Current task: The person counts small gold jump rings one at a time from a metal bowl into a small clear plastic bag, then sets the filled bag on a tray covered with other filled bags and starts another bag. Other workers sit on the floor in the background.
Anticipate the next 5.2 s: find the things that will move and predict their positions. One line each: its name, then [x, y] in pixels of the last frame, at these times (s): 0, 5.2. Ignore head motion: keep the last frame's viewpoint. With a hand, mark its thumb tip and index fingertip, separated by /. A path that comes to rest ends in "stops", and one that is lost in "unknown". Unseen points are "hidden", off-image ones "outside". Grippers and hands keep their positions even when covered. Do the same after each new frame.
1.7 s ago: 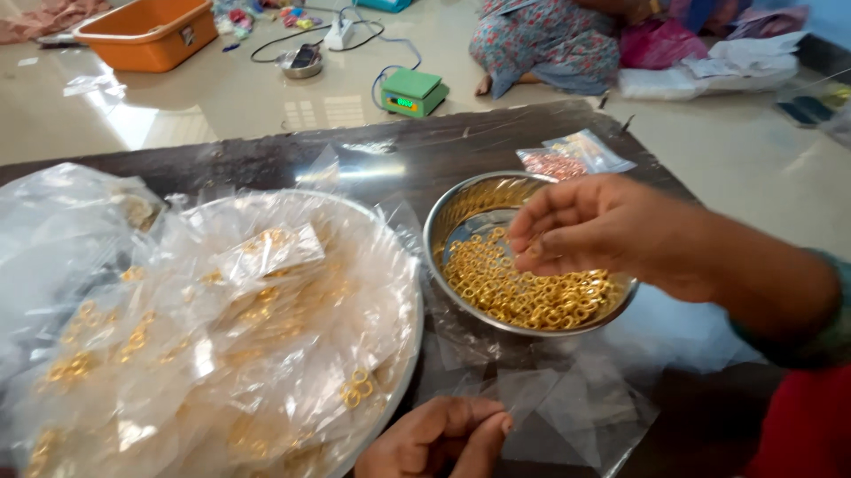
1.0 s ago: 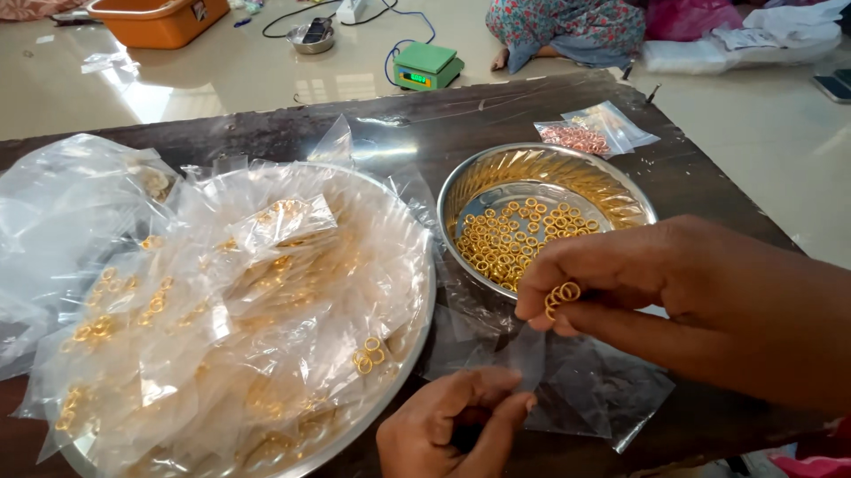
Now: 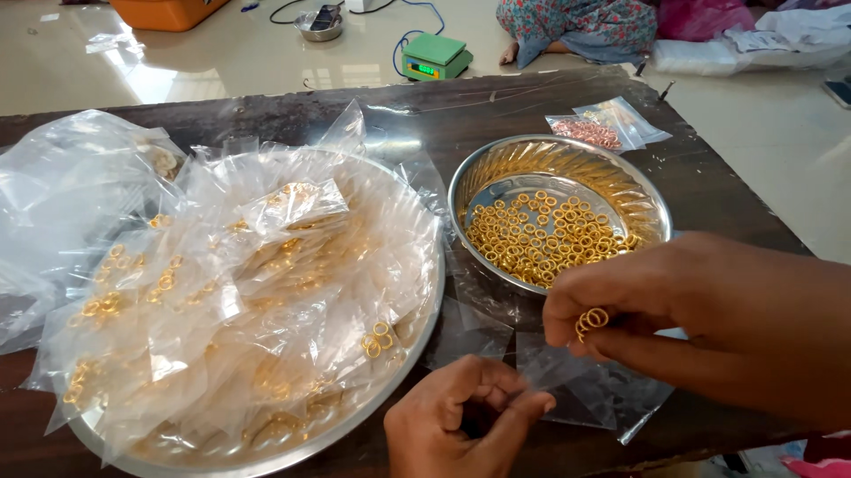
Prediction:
small clear plastic bag: [548, 361] [360, 250]
bunch of gold jump rings: [590, 323] [341, 243]
left hand: [542, 396]/[514, 391] [530, 397]/[550, 404]
right hand: [576, 353]/[556, 338] [564, 200]/[550, 205]

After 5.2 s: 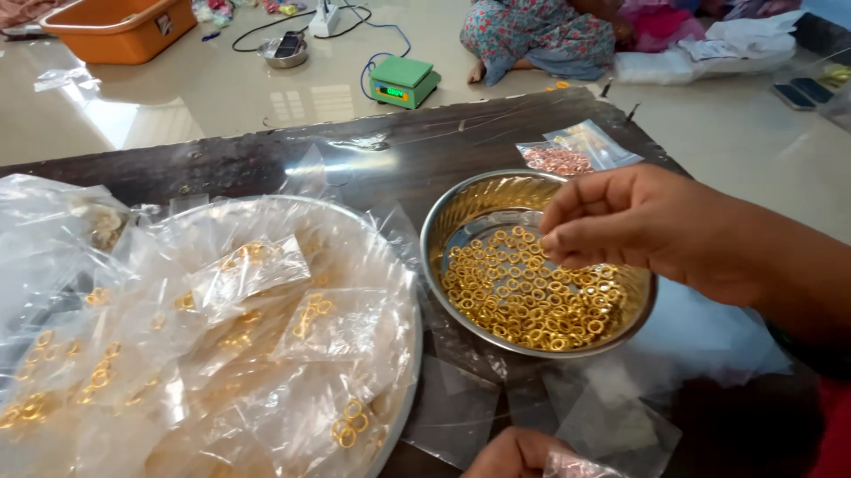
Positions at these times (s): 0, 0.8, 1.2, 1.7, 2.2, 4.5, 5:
small clear plastic bag: [574, 463] [506, 406] [548, 401] [528, 413] [534, 405] [437, 272] [353, 263]
bunch of gold jump rings: [553, 252] [604, 265] [634, 272] [569, 372] [559, 330] [442, 290] [345, 265]
left hand: [538, 449]/[559, 451] [514, 430]/[470, 373] [517, 431]/[508, 424] [507, 431]/[497, 422] [494, 419]/[497, 407] unknown
right hand: [563, 234]/[546, 237] [539, 418]/[529, 409] [610, 304]/[602, 293] [581, 436]/[551, 418] [556, 378]/[535, 358] [462, 228]/[464, 219] [421, 252]/[411, 240]

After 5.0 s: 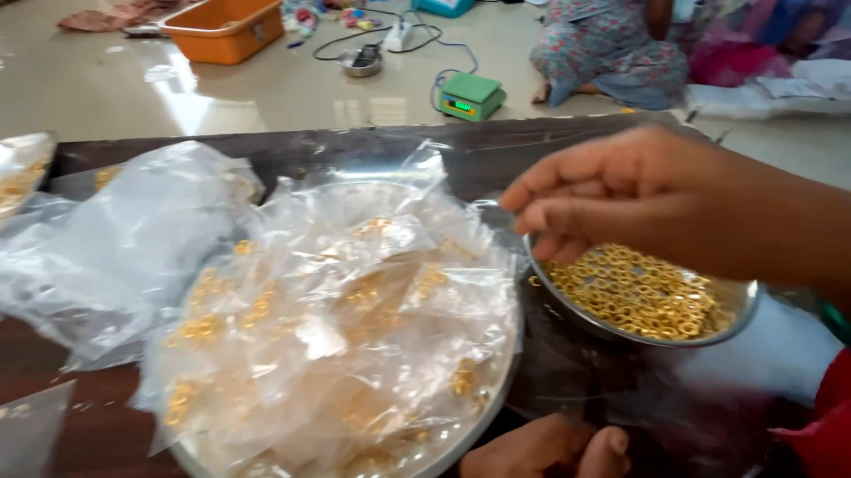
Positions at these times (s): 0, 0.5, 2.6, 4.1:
small clear plastic bag: hidden [562, 370] [584, 397] [591, 392]
right hand: [543, 233]/[522, 228] [631, 399]/[607, 370] [643, 220]/[618, 237] [638, 255]/[598, 246]

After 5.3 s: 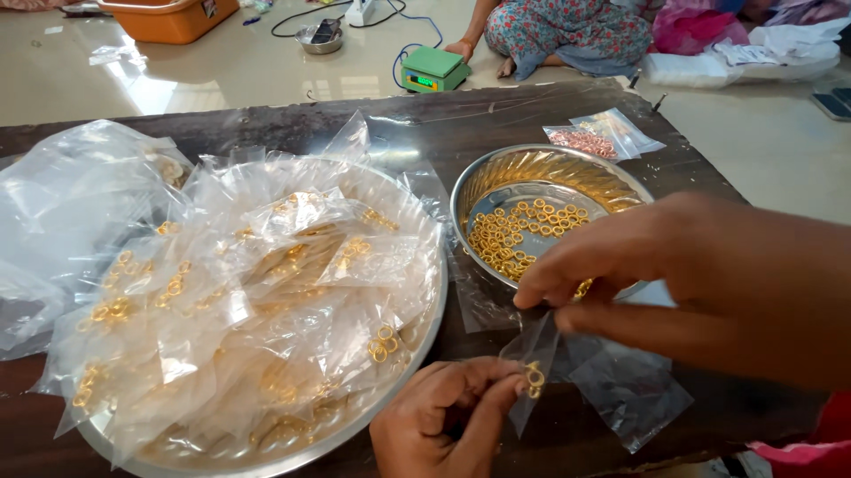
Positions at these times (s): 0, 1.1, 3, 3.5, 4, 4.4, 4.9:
small clear plastic bag: [529, 369] [302, 275] stops
bunch of gold jump rings: [533, 380] [310, 258] stops
bunch of gold jump rings: hidden hidden hidden hidden hidden [538, 238] [581, 195]
left hand: [513, 381]/[507, 370] [525, 383]/[530, 359] unknown
right hand: [568, 335]/[528, 309] [574, 290]/[542, 242] [432, 409]/[400, 380] [583, 258]/[568, 232] [546, 269]/[534, 253] [550, 246]/[532, 238] [585, 174]/[564, 191]

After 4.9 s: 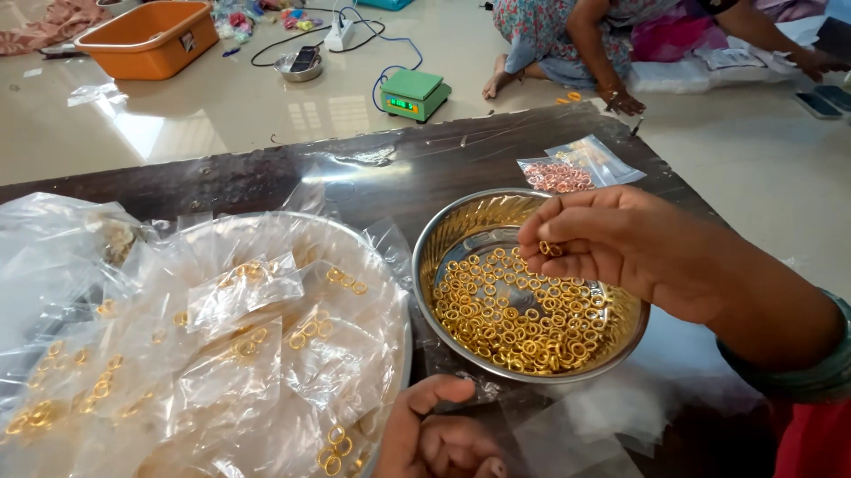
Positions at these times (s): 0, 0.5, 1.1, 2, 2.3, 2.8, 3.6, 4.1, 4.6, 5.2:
small clear plastic bag: [534, 440] [535, 434] [507, 424] [506, 416] [510, 417] [513, 421] [513, 417] [514, 418] [504, 395] [497, 390]
bunch of gold jump rings: [549, 247] [531, 257] [534, 289] [539, 354] [541, 357] [547, 373] [535, 365] [524, 429] [516, 399] [509, 399]
left hand: [495, 450]/[457, 392] [496, 447]/[469, 408] [490, 436]/[476, 411] [488, 438]/[463, 396] [489, 442]/[462, 396] [487, 428]/[469, 405] [484, 434]/[486, 410] [484, 436]/[483, 410] [477, 426]/[470, 401] [471, 414]/[467, 395]
right hand: [550, 224]/[531, 241] [536, 241]/[513, 254] [533, 405]/[516, 402] [529, 396]/[528, 398] [533, 400]/[530, 398] [541, 415]/[526, 419] [519, 414]/[515, 408] [509, 399]/[516, 389] [548, 313]/[533, 310] [527, 328]/[538, 318]

